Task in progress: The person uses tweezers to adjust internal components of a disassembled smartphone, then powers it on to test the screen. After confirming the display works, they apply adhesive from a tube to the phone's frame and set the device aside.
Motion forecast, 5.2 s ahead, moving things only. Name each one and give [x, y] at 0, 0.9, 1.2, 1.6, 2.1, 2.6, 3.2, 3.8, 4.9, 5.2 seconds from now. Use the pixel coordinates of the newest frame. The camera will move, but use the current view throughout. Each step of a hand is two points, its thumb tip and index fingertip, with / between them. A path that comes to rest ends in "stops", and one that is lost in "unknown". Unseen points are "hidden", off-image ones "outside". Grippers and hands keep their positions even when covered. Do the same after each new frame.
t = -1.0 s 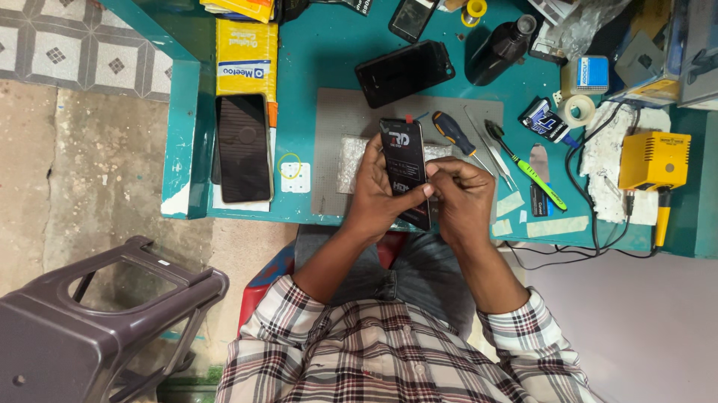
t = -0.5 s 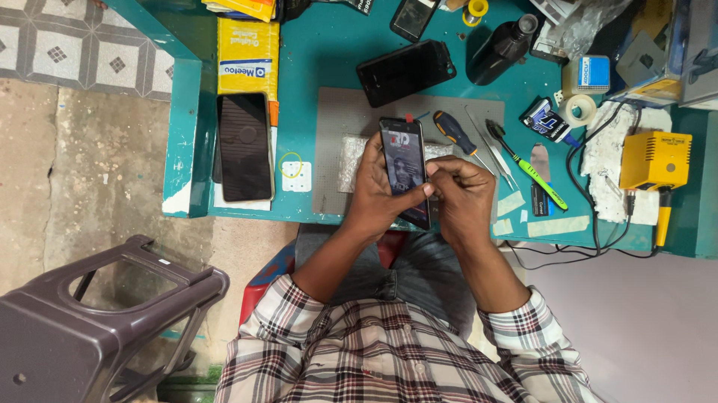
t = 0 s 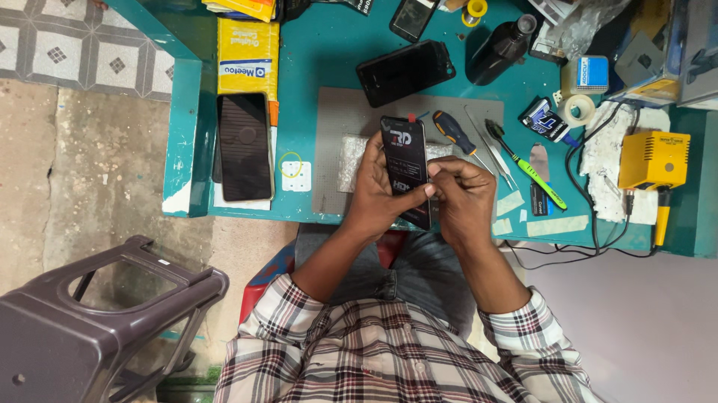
black smartphone with pale gold edge: [245, 147] [245, 147] [245, 147] [245, 147] [231, 140] [235, 130] [310, 103] [308, 100] hidden hidden
left hand: [431, 188]/[400, 127] [368, 200]/[310, 151] [411, 234]/[395, 180] [347, 194]/[314, 153] [243, 166]/[210, 139] [240, 168]/[225, 137] [321, 133]/[315, 100] [260, 165]/[231, 139] unknown
right hand: [433, 170]/[432, 169] [427, 190]/[420, 174] [417, 205]/[414, 188] [415, 202]/[423, 182] stops

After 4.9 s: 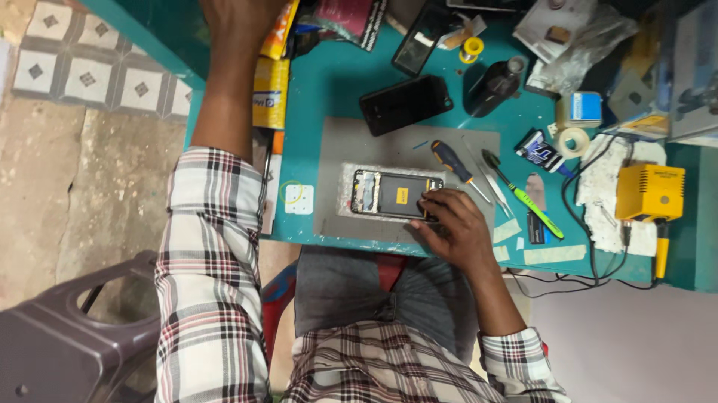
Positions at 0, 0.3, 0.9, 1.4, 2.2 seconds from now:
black phone case: [406, 104] [406, 104] [406, 104] [406, 104] [387, 79]
screwdriver with dark and orange handle: [459, 170] [459, 170] [459, 170] [469, 160] [471, 160]
right hand: [414, 221]/[423, 202] [412, 222]/[421, 202] [409, 221]/[426, 191] [425, 203]/[450, 172] [367, 142]/[385, 111]

